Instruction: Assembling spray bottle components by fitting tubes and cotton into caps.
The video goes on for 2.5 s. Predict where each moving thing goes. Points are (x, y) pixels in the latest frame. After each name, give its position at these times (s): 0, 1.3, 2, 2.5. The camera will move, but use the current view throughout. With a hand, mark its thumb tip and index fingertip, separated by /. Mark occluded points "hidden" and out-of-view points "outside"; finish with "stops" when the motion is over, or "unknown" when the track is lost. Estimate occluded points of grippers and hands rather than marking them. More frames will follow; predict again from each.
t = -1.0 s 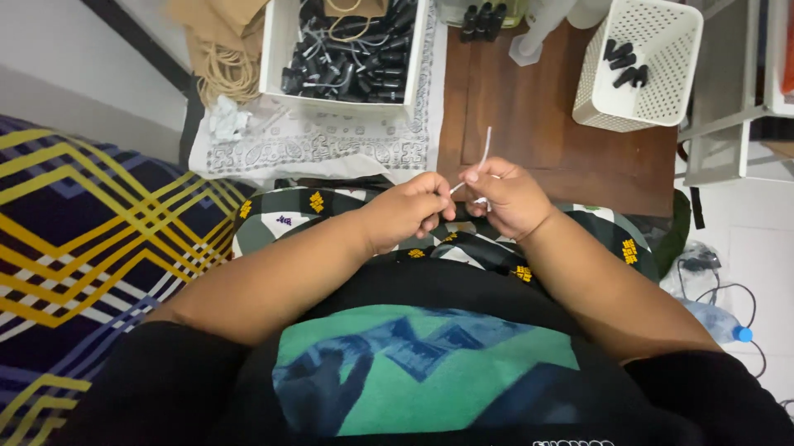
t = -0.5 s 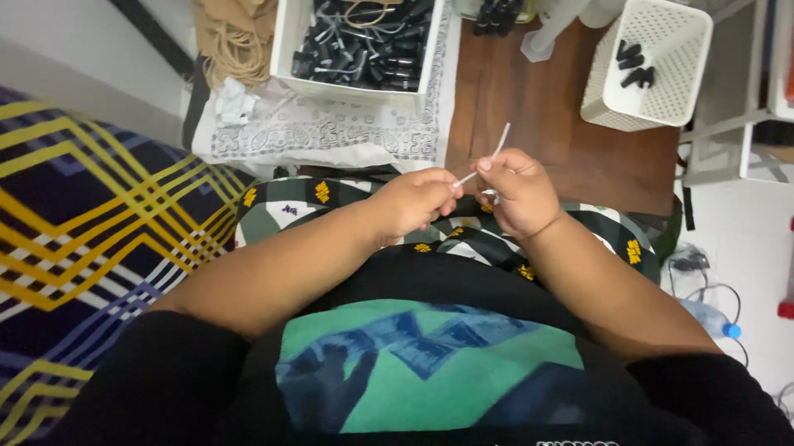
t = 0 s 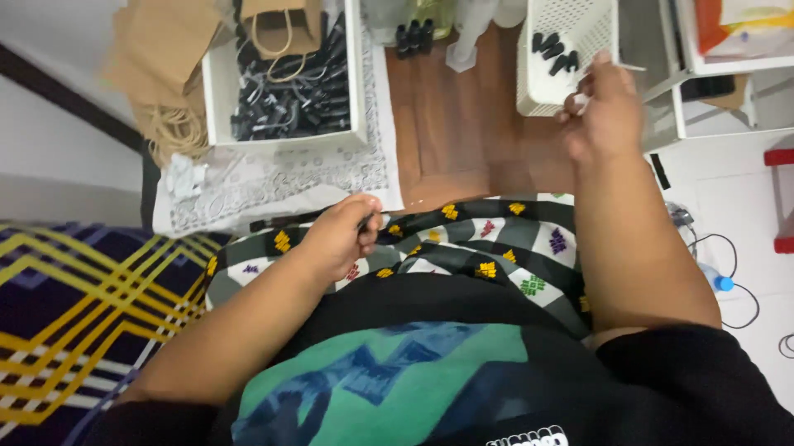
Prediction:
black spray cap: (365, 224) (382, 182) (408, 207) (410, 187)
small white cotton piece: (579, 102) hidden (451, 193) hidden
left hand: (374, 207)/(377, 208) (382, 171)/(391, 165) (413, 197)/(401, 187) (397, 188)/(396, 184)
right hand: (605, 53)/(597, 72) (536, 66)/(549, 69) (422, 198)/(422, 196) (424, 191)/(446, 190)

